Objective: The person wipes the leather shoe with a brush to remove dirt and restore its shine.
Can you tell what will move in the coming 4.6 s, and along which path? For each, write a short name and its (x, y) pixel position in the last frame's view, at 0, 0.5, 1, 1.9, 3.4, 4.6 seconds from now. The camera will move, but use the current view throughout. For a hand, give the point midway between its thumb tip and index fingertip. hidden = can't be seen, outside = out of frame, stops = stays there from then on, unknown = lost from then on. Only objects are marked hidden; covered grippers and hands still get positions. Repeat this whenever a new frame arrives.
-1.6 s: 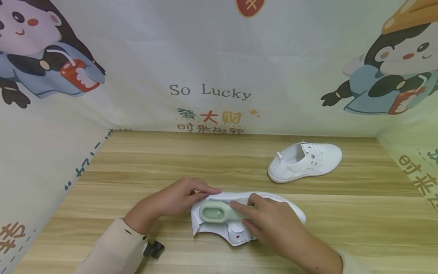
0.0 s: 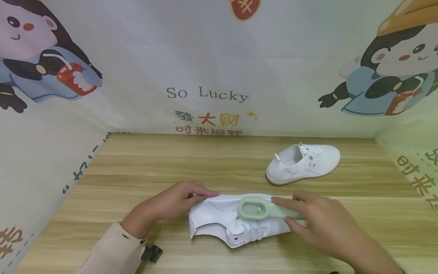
white lace-up shoe: (242, 220) (241, 219) (241, 219) (242, 219) (242, 221) (209, 173)
light green shoe brush: (268, 209) (273, 210) (274, 209) (255, 210) (269, 219) (277, 206)
left hand: (207, 192) (207, 192) (207, 192) (208, 192) (207, 195) (178, 171)
right hand: (269, 206) (276, 205) (276, 204) (257, 207) (279, 220) (282, 204)

